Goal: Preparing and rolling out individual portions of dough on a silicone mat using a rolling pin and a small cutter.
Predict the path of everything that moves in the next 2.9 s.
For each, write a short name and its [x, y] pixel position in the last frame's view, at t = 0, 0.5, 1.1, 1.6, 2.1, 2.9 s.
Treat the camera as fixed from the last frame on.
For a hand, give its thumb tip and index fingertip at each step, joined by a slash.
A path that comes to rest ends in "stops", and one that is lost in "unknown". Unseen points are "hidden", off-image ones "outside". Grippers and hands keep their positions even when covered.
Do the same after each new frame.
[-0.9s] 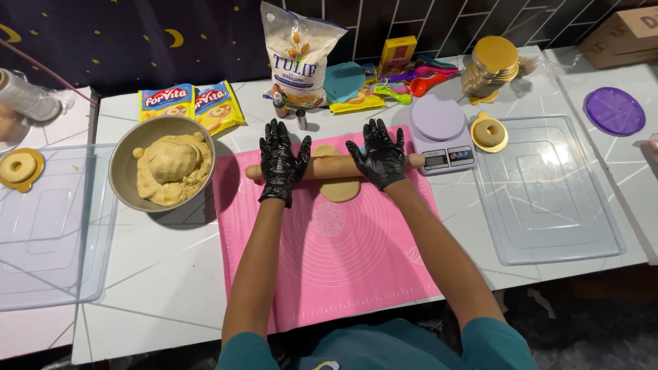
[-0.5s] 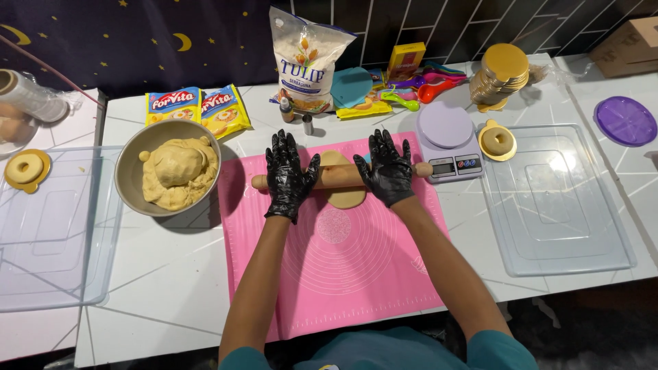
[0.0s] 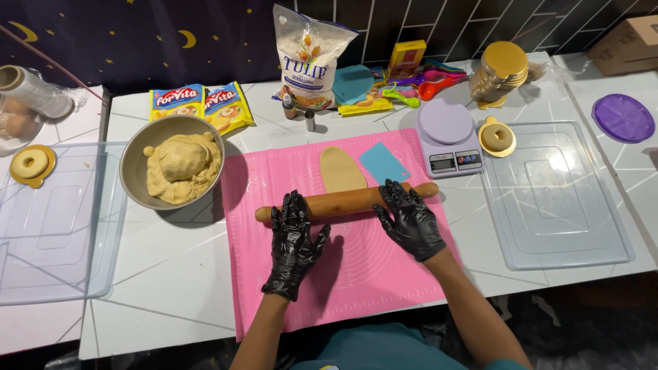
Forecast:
wooden rolling pin: [347, 202] [353, 230] stops
flattened oval dough piece: [342, 172] [342, 172] [342, 179] [342, 183] [346, 203] [336, 150]
left hand: [327, 226]/[301, 197] [336, 254]/[315, 213] [326, 252]/[318, 221] [324, 246]/[317, 216] [324, 244]/[316, 216] [331, 244]/[315, 227]
right hand: [377, 219]/[380, 192] [358, 173]/[364, 166] [331, 154]/[333, 145] [333, 156]/[338, 150] [354, 187]/[345, 180] [345, 139]/[339, 130]

